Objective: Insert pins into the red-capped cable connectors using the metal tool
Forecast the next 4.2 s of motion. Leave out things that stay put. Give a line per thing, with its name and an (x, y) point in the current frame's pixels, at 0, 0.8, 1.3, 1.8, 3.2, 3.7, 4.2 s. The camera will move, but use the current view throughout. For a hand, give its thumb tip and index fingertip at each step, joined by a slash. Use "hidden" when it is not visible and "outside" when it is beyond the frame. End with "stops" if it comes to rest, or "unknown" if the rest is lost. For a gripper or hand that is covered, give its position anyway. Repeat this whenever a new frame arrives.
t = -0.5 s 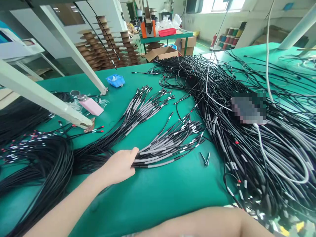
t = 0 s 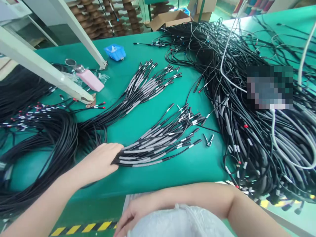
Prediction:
bundle of black cables with gray sleeves: (146, 149) (156, 138) (147, 141) (145, 142) (149, 134) (157, 127) (150, 122)
bundle of black cables with gray sleeves: (137, 95) (137, 95) (137, 95) (137, 95) (135, 92) (140, 102) (146, 114)
left hand: (113, 160)/(122, 155) (154, 125)/(150, 127) (128, 161)/(126, 152) (110, 170)/(111, 173) (133, 83)/(124, 89) unknown
right hand: outside (113, 215)/(106, 212) (161, 155)/(157, 147) (167, 134)/(167, 130) (173, 153)/(167, 148) (171, 143)/(167, 141) (148, 132)/(145, 128)

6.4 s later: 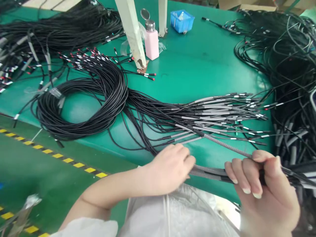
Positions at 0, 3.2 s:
small bunch of cables with black connectors: (215, 174) (202, 125)
left hand: (191, 175)/(189, 166) (219, 137)/(220, 133)
right hand: (273, 157)/(257, 162) (224, 139)/(232, 113)

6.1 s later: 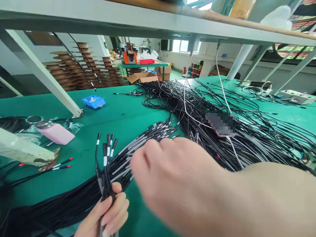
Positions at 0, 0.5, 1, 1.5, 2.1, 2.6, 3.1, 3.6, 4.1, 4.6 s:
small bunch of cables with black connectors: hidden hidden (115, 216) (131, 212) (152, 208) (156, 219) (159, 219) (158, 222) (154, 220) (152, 215)
metal utility knife: hidden hidden (135, 165) (166, 157) (160, 155) (175, 140) (176, 141) (164, 158) (165, 158) (164, 155)

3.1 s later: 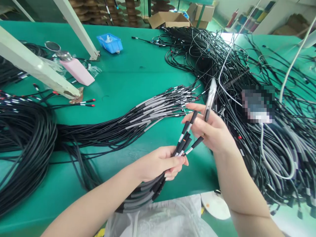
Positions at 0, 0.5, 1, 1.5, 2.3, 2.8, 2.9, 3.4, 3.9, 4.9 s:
small bunch of cables with black connectors: (170, 163) (169, 165) (164, 163) (163, 159) (157, 160) (155, 160) (155, 160) (156, 161) (159, 162) (156, 160)
metal utility knife: (210, 102) (185, 119) (185, 118) (185, 116) (183, 115) (191, 112) (191, 113) (189, 114) (191, 114) (192, 115)
left hand: (190, 158)/(186, 164) (184, 154)/(185, 159) (180, 144)/(176, 146) (185, 151)/(176, 147) (179, 145)/(172, 146) (173, 143)/(175, 142) (172, 143)/(175, 143) (175, 145)/(176, 147) (179, 146)/(179, 149) (175, 143)/(172, 146)
right hand: (189, 122)/(185, 115) (181, 127)/(181, 135) (180, 126)/(179, 133) (177, 126)/(178, 134) (177, 128)/(176, 134) (190, 116)/(186, 120) (190, 117)/(186, 121) (187, 120)/(180, 124) (183, 125)/(180, 131) (194, 118)/(188, 121)

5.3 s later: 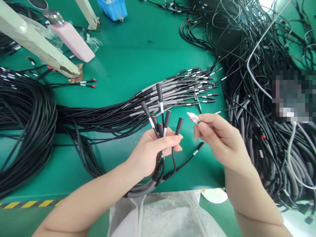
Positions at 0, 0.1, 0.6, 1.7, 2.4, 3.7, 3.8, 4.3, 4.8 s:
metal utility knife: (196, 120) (196, 127) (194, 135) (195, 136) (202, 131) (204, 133) (204, 135) (204, 138) (206, 135)
left hand: (182, 136)/(174, 145) (182, 136)/(172, 146) (183, 137)/(177, 144) (184, 139)/(178, 143) (185, 141)/(178, 146) stops
right hand: (201, 126)/(192, 123) (197, 129)/(188, 126) (186, 134)/(184, 137) (185, 135)/(185, 140) (191, 129)/(190, 135) (190, 130)/(193, 138) (190, 131)/(194, 140) (187, 133)/(194, 145) (193, 127)/(195, 138)

